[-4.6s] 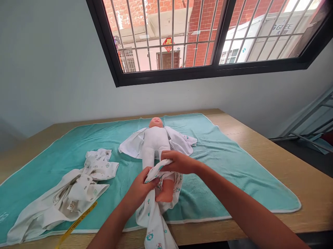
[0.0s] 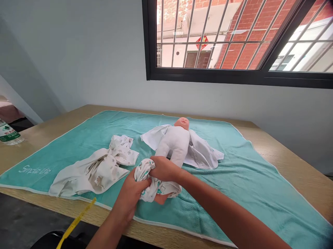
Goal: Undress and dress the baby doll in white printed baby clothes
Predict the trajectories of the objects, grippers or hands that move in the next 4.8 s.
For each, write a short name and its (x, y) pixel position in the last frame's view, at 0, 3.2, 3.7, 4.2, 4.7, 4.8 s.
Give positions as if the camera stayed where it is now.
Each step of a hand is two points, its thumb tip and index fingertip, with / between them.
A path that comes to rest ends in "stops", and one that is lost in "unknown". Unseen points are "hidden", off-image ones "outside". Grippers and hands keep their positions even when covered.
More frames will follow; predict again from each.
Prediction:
white baby pants with teal print: (153, 182) (168, 167) (172, 180) (174, 169) (178, 163) (178, 163)
baby doll with white cloth body: (174, 146) (177, 146) (182, 141) stops
right hand: (151, 170)/(151, 168) (173, 164)/(169, 156) (187, 190)/(187, 186) (188, 169)/(190, 169) (194, 156)/(192, 157) (194, 154)/(194, 156)

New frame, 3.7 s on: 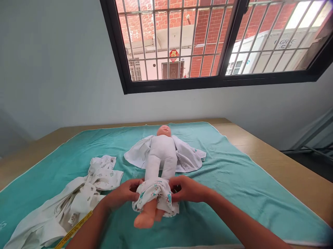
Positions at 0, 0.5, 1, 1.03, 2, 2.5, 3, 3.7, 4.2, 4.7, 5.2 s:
white baby pants with teal print: (156, 194) (158, 182) (163, 173) (163, 174) (166, 170) (166, 169) (165, 164) (166, 159) stops
left hand: (142, 197)/(149, 190) (149, 161)/(146, 162) (154, 155)/(150, 159) (155, 155)/(151, 159) (156, 149)/(154, 147) (155, 147)/(154, 144) unknown
right hand: (172, 201)/(173, 197) (170, 178)/(173, 177) (177, 162)/(176, 164) (178, 160)/(177, 162) (179, 149)/(180, 151) (177, 155)/(177, 151) (174, 153)/(175, 148) (176, 149)/(176, 146) (175, 150)/(179, 151) (175, 145)/(172, 145) (172, 135)/(173, 138)

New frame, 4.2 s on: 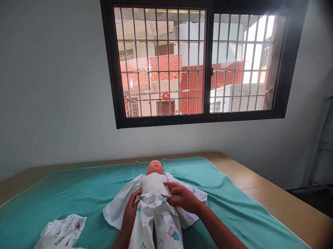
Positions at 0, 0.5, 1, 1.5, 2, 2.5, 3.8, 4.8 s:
white baby pants with teal print: (156, 219) (155, 212) (156, 213) (157, 224) (155, 219) (156, 222) (157, 224) (156, 234)
left hand: (140, 198)/(142, 193) (141, 197)/(143, 190) (138, 194)/(140, 193) (142, 190)/(143, 192) (145, 181)/(142, 184) (147, 177)/(146, 180) (147, 181)/(144, 183) (138, 209)/(141, 202)
right hand: (168, 202)/(172, 203) (167, 193)/(164, 193) (164, 176)/(165, 182) (161, 187)/(164, 187) (160, 181)/(160, 185) (160, 176)/(164, 178) (169, 184)/(171, 187) (171, 202)/(170, 201)

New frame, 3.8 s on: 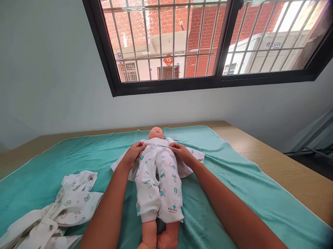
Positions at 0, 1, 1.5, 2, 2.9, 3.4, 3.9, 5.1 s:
white baby pants with teal print: (159, 178) (158, 185) (157, 178) (162, 169) (159, 169) (162, 172) (164, 175) (163, 175)
baby doll with white cloth body: (157, 159) (157, 159) (156, 157) (159, 152) (158, 152) (160, 153) (162, 155) (161, 157)
left hand: (148, 146)/(146, 148) (141, 167)/(144, 163) (143, 158)/(138, 156) (149, 156)/(149, 150) (148, 155)/(146, 155) unknown
right hand: (170, 149)/(172, 151) (172, 163)/(171, 162) (169, 155)/(171, 155) (172, 149)/(166, 151) (173, 155)/(167, 151) unknown

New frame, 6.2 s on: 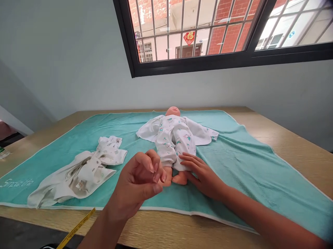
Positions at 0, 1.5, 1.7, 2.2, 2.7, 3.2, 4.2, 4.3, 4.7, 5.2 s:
white baby pants with teal print: (174, 140) (180, 141) (179, 140) (178, 137) (180, 136) (182, 139) stops
left hand: (164, 187)/(151, 175) (160, 167)/(162, 162) (158, 161)/(159, 158) (168, 164)/(163, 159) (165, 174)/(158, 157) (153, 176)/(143, 160) (154, 188)/(142, 165) (153, 188)/(142, 166) (147, 178)/(143, 165) (167, 179)/(164, 167)
right hand: (187, 172)/(180, 166) (190, 170)/(188, 170) (187, 168)/(185, 168) (174, 161)/(176, 163) (174, 163)/(180, 166) (173, 159)/(179, 163) (166, 174)/(173, 178) (166, 174)/(173, 178) (162, 182)/(166, 176) (167, 168)/(175, 171)

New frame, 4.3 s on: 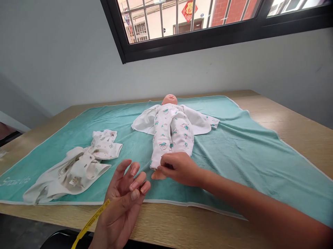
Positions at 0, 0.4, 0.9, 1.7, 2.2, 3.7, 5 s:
left hand: (139, 187)/(128, 162) (136, 175)/(132, 161) (161, 173)/(159, 160) (132, 182)/(146, 168) (166, 173)/(174, 169) (172, 173)/(183, 158) (154, 161)/(154, 169)
right hand: (161, 167)/(168, 171) (156, 176)/(161, 169) (161, 161)/(169, 164) (172, 161)/(180, 162) (189, 156)/(192, 158) (184, 155)/(187, 157) (173, 165)/(167, 158)

